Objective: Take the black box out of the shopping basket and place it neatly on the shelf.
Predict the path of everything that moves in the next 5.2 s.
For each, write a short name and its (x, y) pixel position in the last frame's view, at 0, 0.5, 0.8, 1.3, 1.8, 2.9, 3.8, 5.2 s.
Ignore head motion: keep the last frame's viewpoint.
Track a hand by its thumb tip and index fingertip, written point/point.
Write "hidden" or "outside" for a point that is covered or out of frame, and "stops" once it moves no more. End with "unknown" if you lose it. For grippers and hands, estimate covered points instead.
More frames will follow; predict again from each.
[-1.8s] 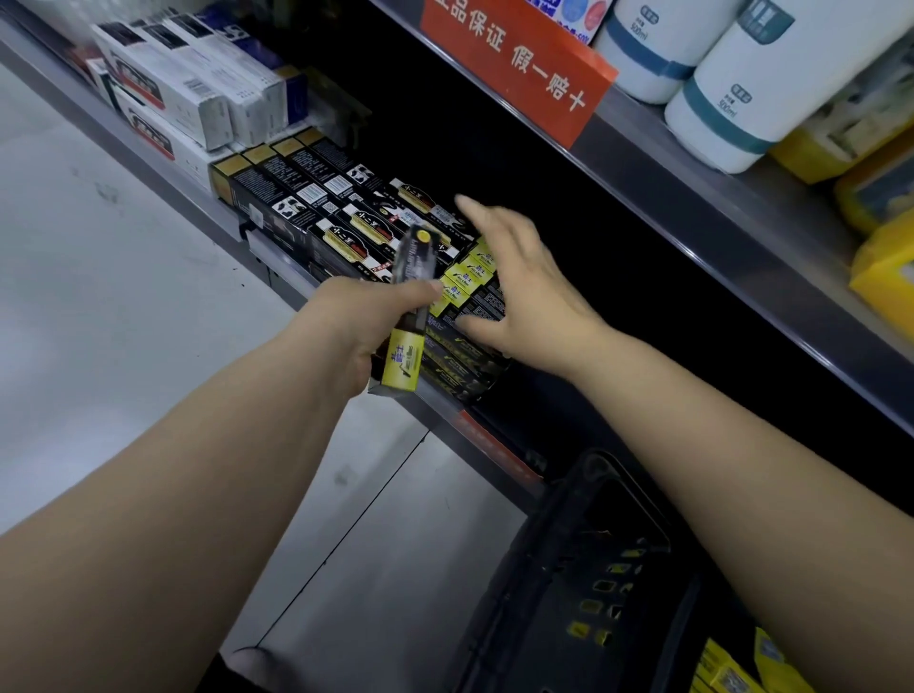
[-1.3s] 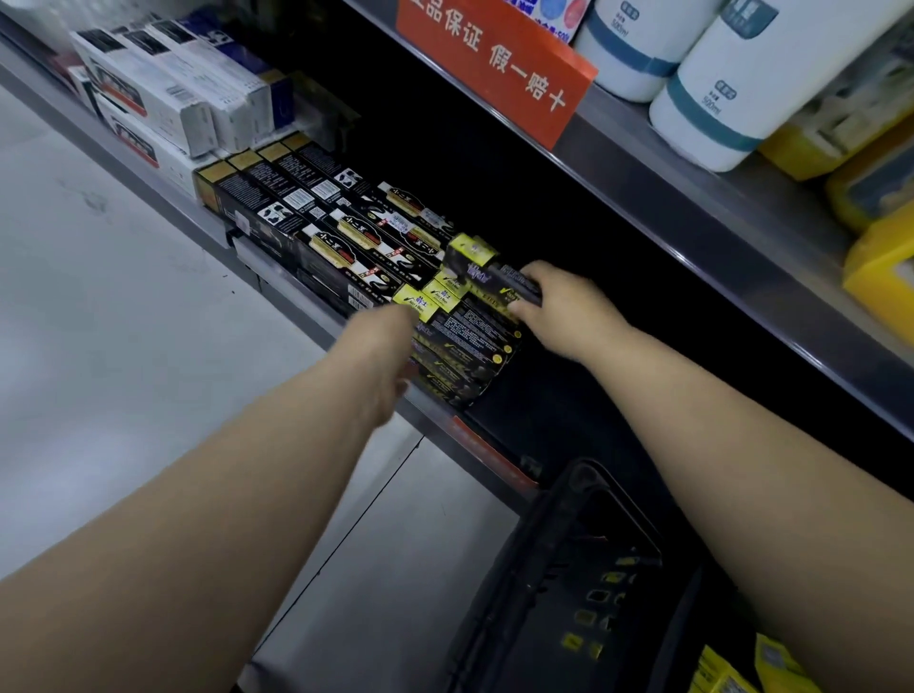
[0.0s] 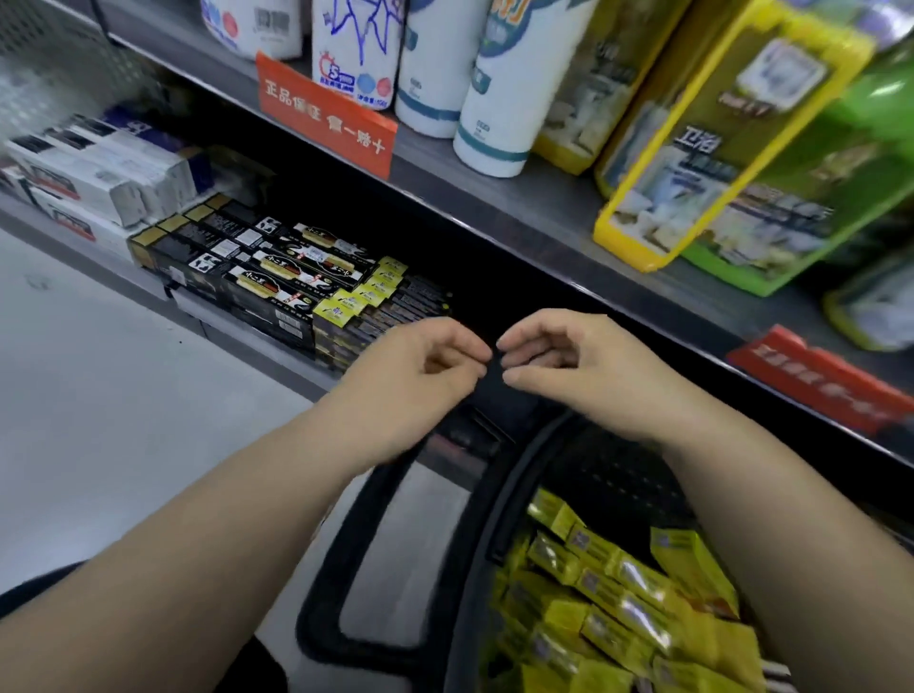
black box with yellow end: hidden hidden outside outside (685, 688) (670, 689) (697, 689) (687, 642)
black box with yellow end: hidden hidden hidden hidden outside outside outside (716, 680)
left hand: (479, 368)/(503, 359) outside outside outside outside outside outside outside/(709, 666)
right hand: (497, 383)/(496, 354) outside outside outside outside outside outside outside/(754, 663)

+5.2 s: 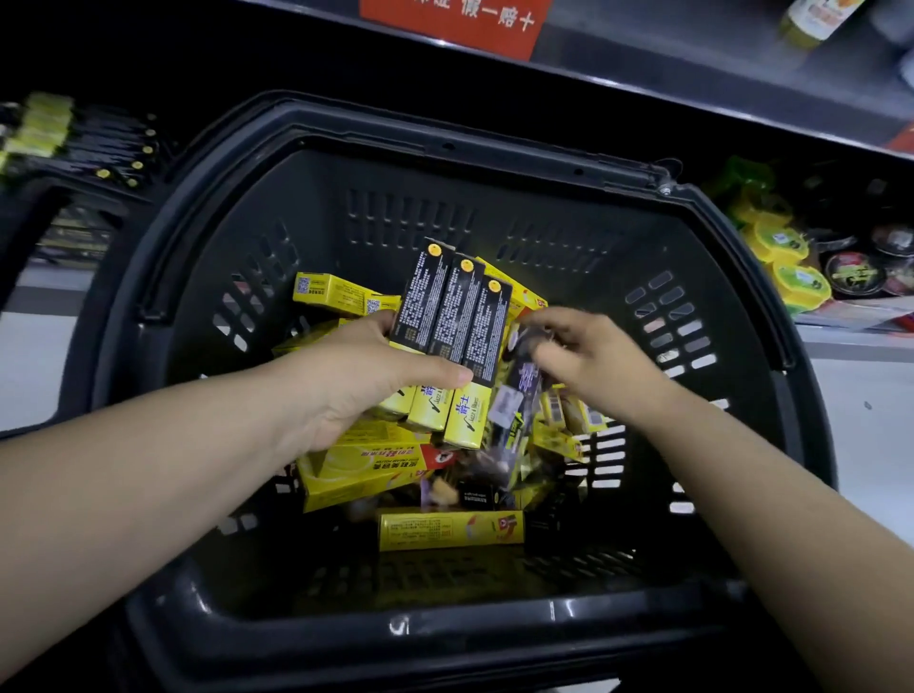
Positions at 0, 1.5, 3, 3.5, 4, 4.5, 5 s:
black box with yellow end: (416, 323) outside outside outside outside outside outside
black box with yellow end: (447, 340) outside outside outside outside (20, 71) (88, 118)
black box with yellow end: (478, 361) outside outside (72, 130) (55, 128) stops
black box with yellow end: (513, 407) (44, 130) hidden hidden hidden hidden hidden
left hand: (476, 383)/(453, 337) outside outside outside outside outside outside
right hand: (526, 340)/(507, 323) (75, 133)/(96, 119) outside (107, 141)/(92, 116) (27, 146)/outside (32, 78)/(45, 62) (127, 126)/(107, 111)

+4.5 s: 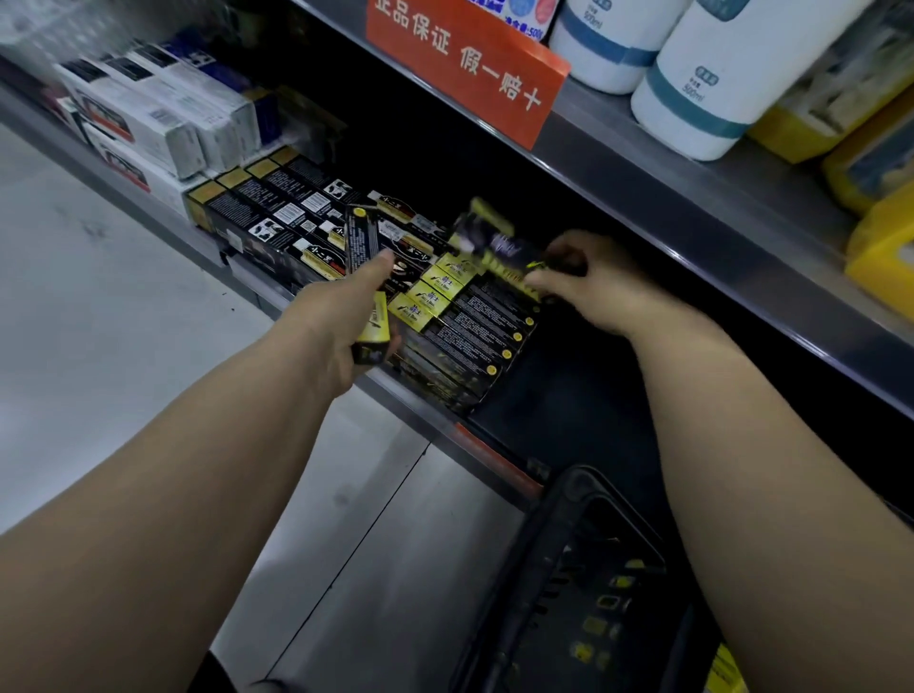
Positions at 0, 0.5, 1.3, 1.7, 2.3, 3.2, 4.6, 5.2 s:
black box with yellow end: (367, 283) (413, 311) (531, 252) (508, 269) (536, 296) (618, 374) stops
black box with yellow end: (503, 251) (498, 279) stops
left hand: (396, 251)/(389, 294) (448, 280)/(408, 300) (432, 304)/(414, 316) (448, 340)/(444, 343) (597, 350)/(615, 335) outside outside outside
right hand: (523, 274)/(533, 260) (536, 311)/(520, 285) (557, 264)/(559, 239) (545, 295)/(529, 261) (565, 328)/(537, 311) outside outside outside

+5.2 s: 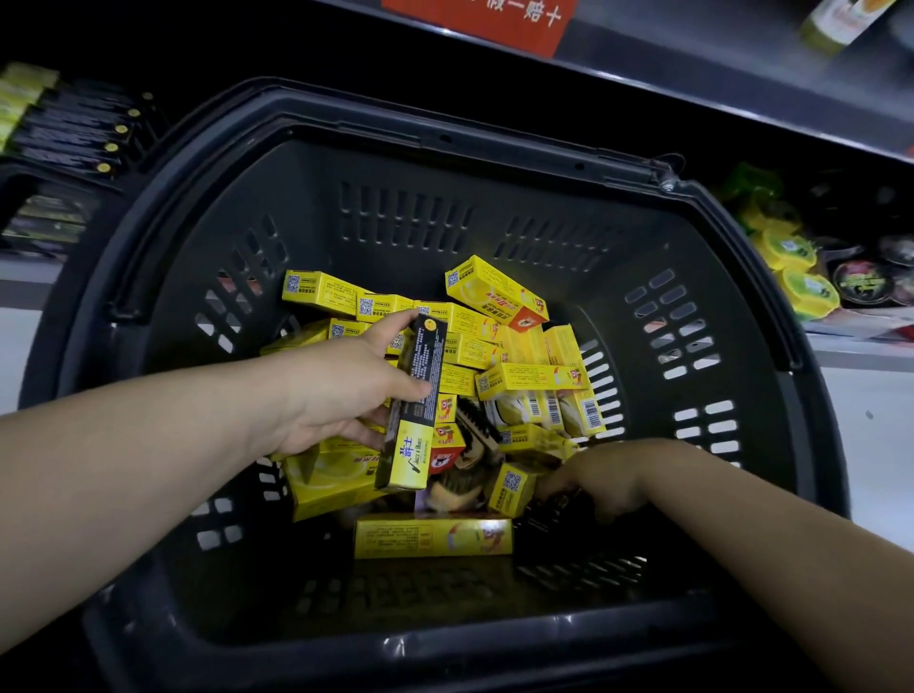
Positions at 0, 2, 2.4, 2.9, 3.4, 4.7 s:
black box with yellow end: (417, 402) outside outside outside outside outside
black box with yellow end: (557, 512) outside outside (29, 39) (77, 71) (80, 72)
left hand: (431, 393)/(432, 311) outside outside outside outside outside
right hand: (598, 517)/(534, 493) outside/(123, 85) outside/(40, 45) (89, 46)/(100, 40) (127, 70)/(131, 69) (39, 170)/(59, 121)

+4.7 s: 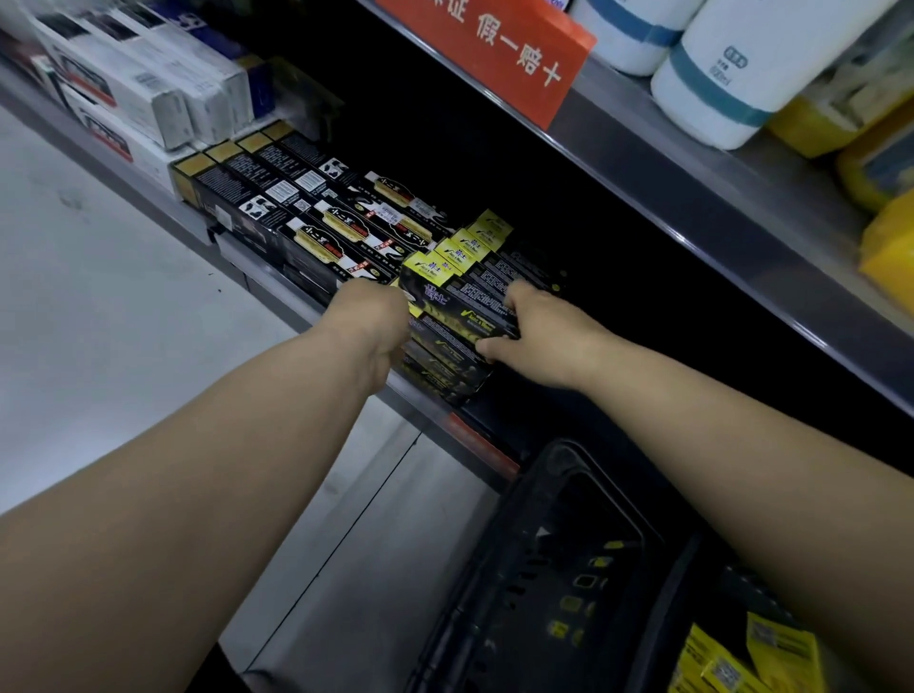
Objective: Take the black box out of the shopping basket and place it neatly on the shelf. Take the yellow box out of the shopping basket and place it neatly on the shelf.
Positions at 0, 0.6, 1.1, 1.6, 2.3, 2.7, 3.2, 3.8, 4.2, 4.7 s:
left hand: (393, 321)/(407, 307) (399, 319)/(419, 307) (411, 328)/(411, 315) (414, 337)/(406, 328) (473, 315)/(469, 296) outside outside outside outside outside
right hand: (473, 339)/(500, 297) (468, 363)/(486, 311) (479, 370)/(490, 324) (465, 360)/(478, 305) (493, 353)/(515, 316) outside/(804, 674) outside outside outside outside

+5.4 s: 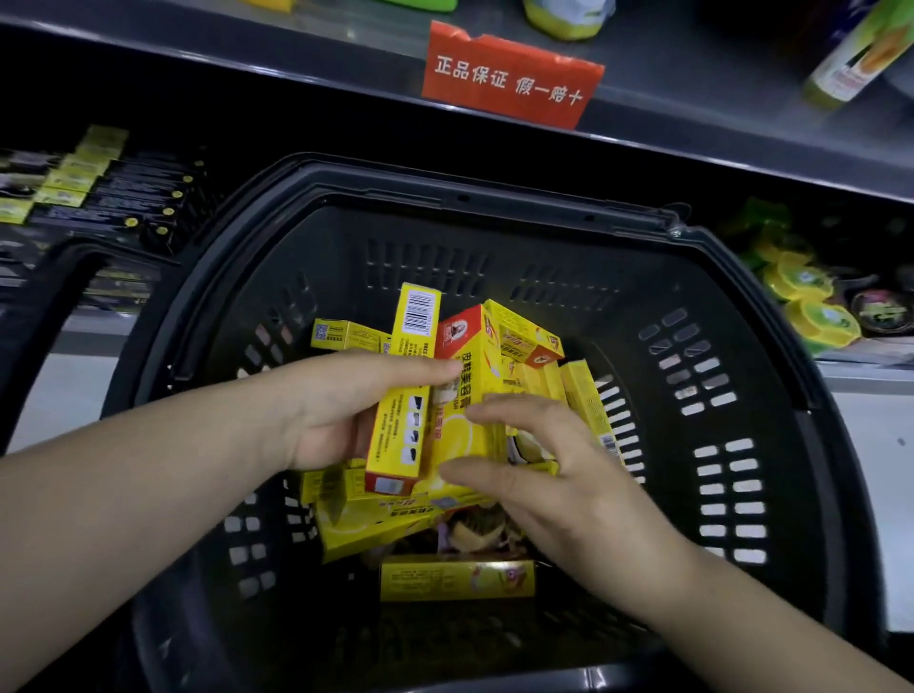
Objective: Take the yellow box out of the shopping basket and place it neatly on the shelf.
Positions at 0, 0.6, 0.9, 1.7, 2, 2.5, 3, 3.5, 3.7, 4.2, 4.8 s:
yellow and red shoe cream box: (404, 389) (416, 389) (410, 374) (405, 422) (401, 424) (334, 332) (363, 347) (409, 357) (411, 337) (368, 282) outside
yellow and red shoe cream box: (466, 407) (495, 416) (524, 390) (494, 475) (455, 460) (410, 336) (437, 341) (459, 363) (454, 357) (416, 310) (40, 223)
yellow and red shoe cream box: (378, 500) (378, 500) (378, 500) hidden hidden (383, 493) (495, 373) (500, 362) (496, 343) (462, 340) (177, 199)
left hand: (468, 380)/(473, 390) (477, 360)/(472, 372) (466, 375)/(448, 370) (472, 405)/(464, 408) (467, 414)/(469, 404) (428, 334)/(405, 330) (454, 346)/(441, 358) (482, 380)/(473, 359) (478, 363)/(464, 344) (457, 318)/(401, 287) (11, 226)/(56, 248)
right hand: (493, 487)/(442, 455) (470, 430)/(473, 388) (505, 394)/(505, 346) (523, 500)/(488, 445) (485, 462)/(501, 367) (435, 515)/(412, 453) (479, 379)/(488, 352) (496, 359)/(467, 354) (488, 352)/(476, 333) (440, 299)/(451, 291) (213, 134)/(258, 182)

